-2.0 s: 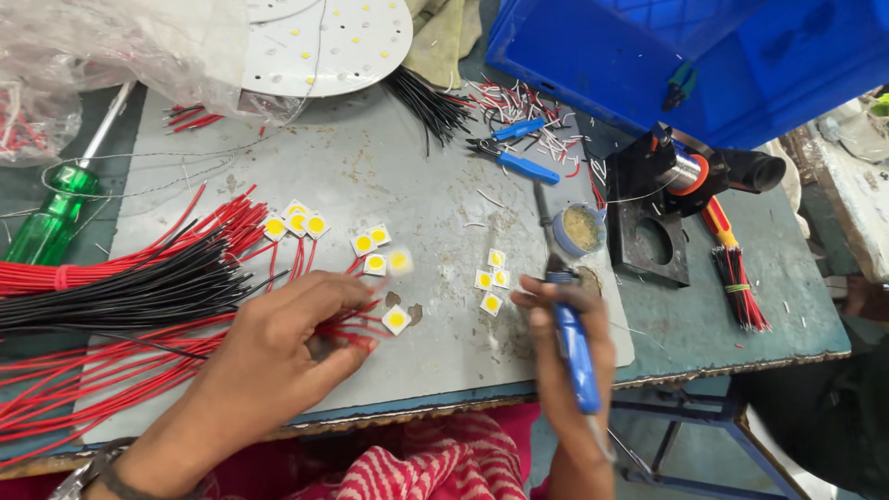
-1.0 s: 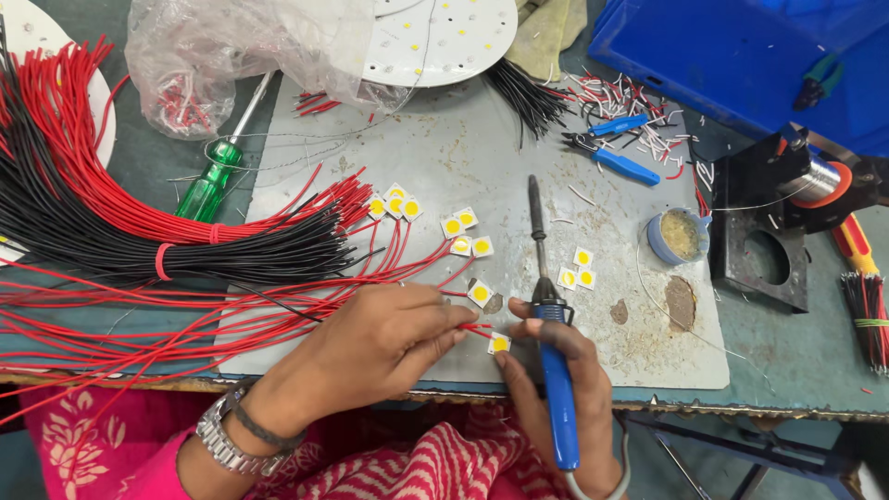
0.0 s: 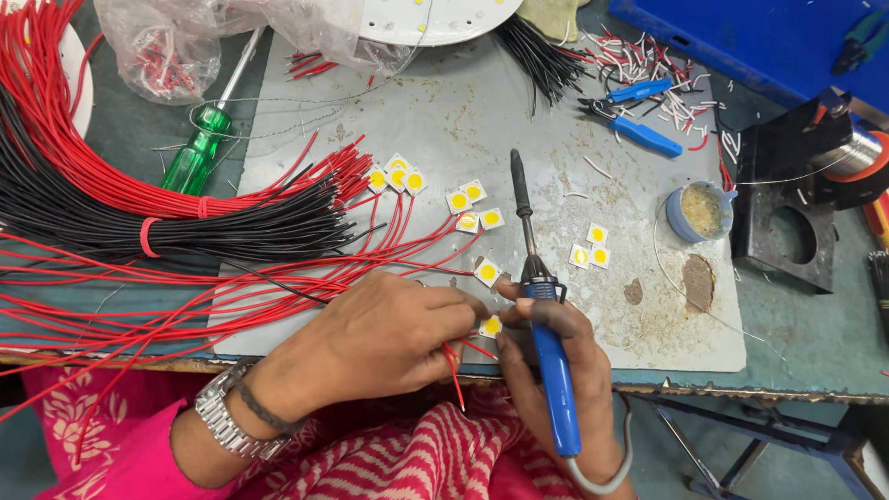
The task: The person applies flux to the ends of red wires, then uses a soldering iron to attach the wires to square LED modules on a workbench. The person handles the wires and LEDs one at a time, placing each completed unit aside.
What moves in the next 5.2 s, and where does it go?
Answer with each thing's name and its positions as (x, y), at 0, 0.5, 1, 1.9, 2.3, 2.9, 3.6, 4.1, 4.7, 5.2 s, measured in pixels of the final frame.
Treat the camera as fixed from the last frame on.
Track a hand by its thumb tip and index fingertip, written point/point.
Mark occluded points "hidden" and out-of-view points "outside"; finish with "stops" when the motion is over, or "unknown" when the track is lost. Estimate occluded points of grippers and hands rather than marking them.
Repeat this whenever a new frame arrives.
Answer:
blue soldering iron: (542, 303) (682, 350) (655, 401) (663, 412) (655, 407) (657, 408) (707, 322) (613, 281) (591, 287) (551, 307)
square LED module: (490, 326) (491, 327) (494, 324) (500, 323) (501, 324) (501, 324) (494, 331) (498, 295) (499, 279) (499, 279)
square LED module: (581, 256) (581, 256) (581, 256) (581, 256) (581, 256) (581, 256) (581, 256) (552, 287) (530, 298) (499, 321)
small bunch of red wires: (453, 358) (457, 365) (461, 365) (468, 368) (468, 369) (468, 369) (456, 377) (459, 307) (472, 304) (435, 360)
left hand: (453, 349)/(457, 326) (459, 353)/(460, 326) (462, 375)/(458, 330) (471, 364)/(464, 329) (473, 366)/(463, 332) (470, 363)/(462, 333) (465, 359)/(459, 340) (460, 312)/(463, 280) (461, 319)/(482, 293) (464, 342)/(458, 334)
right hand: (502, 336)/(531, 304) (718, 385)/(708, 348) (668, 404)/(660, 388) (676, 397)/(674, 395) (660, 399)/(660, 381) (669, 398)/(665, 383) (727, 342)/(723, 315) (582, 308)/(604, 272) (540, 320)/(577, 281) (504, 337)/(541, 303)

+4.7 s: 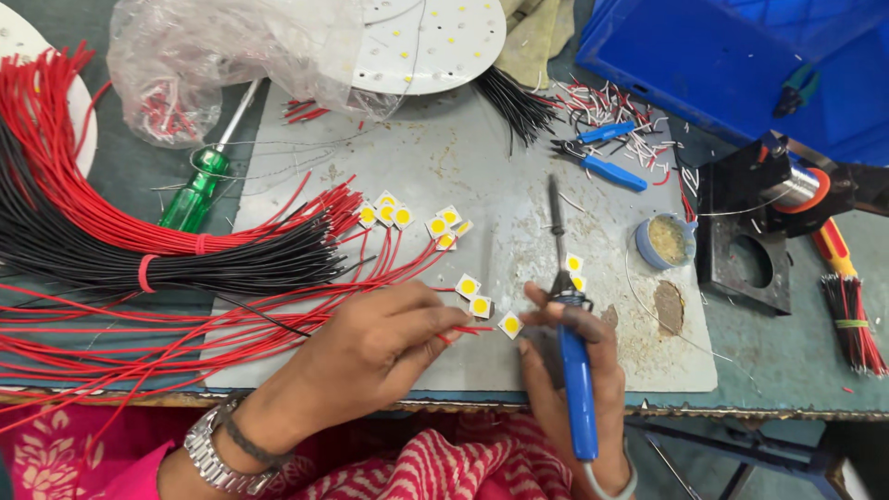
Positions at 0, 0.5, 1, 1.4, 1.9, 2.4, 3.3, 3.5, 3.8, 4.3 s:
blue soldering iron: (569, 312) (532, 333) (550, 342) (650, 402) (633, 418) (620, 435) (671, 313) (617, 265) (564, 319) (569, 315)
square LED module: (468, 286) (468, 286) (468, 286) (468, 286) (468, 286) (468, 286) (468, 286) (468, 286) (456, 262) (442, 243)
square LED module: (479, 306) (479, 306) (479, 306) (479, 306) (479, 306) (479, 306) (479, 306) (479, 306) (470, 271) (450, 256)
square LED module: (511, 325) (482, 348) (476, 354) (475, 353) (478, 351) (479, 352) (475, 357) (476, 355) (478, 289) (465, 260)
square LED module: (578, 283) (578, 283) (578, 283) (578, 283) (578, 283) (578, 283) (578, 283) (578, 283) (522, 324) (513, 333)
small bunch of red wires: (456, 332) (421, 389) (426, 403) (430, 399) (433, 399) (435, 400) (425, 408) (424, 404) (437, 325) (453, 336)
left hand: (445, 347)/(465, 321) (449, 369)/(443, 361) (441, 373)/(437, 360) (441, 369)/(447, 353) (442, 374)/(446, 356) (445, 376)/(447, 356) (441, 379)/(444, 364) (439, 374)/(447, 359) (438, 326)/(445, 293) (449, 342)/(462, 313)
right hand: (523, 346)/(556, 308) (488, 364)/(522, 330) (514, 367)/(538, 332) (684, 420)/(679, 394) (644, 422)/(638, 407) (621, 426)/(622, 409) (656, 322)/(667, 288) (596, 306)/(607, 256) (557, 355)/(553, 312) (507, 348)/(558, 308)

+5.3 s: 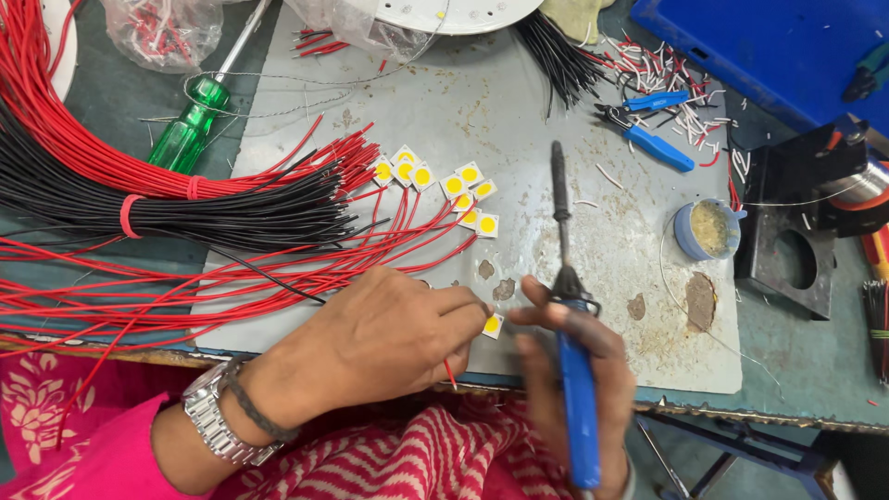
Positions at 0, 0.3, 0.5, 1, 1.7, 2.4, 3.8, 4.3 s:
blue soldering iron: (571, 312) (653, 373) (696, 420) (659, 414) (675, 424) (659, 411) (592, 303) (546, 299)
square LED module: (492, 325) (495, 325) (497, 326) (500, 324) (504, 322) (504, 322) (492, 240) (492, 240)
square LED module: (603, 241) (603, 241) (603, 241) (603, 241) (603, 241) (603, 241) (528, 320) (494, 320)
small bunch of red wires: (449, 369) (454, 373) (458, 372) (463, 372) (471, 368) (468, 368) (494, 299) hidden
left hand: (458, 353)/(453, 335) (461, 353)/(455, 335) (464, 354)/(458, 331) (461, 350)/(459, 332) (473, 365)/(469, 328) (472, 357)/(467, 331) (470, 320)/(481, 297) (467, 340)/(458, 329)
right hand: (522, 339)/(561, 310) (681, 418)/(682, 372) (738, 427)/(719, 409) (675, 407)/(672, 399) (691, 415)/(689, 404) (684, 396)/(679, 387) (535, 337)/(582, 305) (500, 334)/(535, 302)

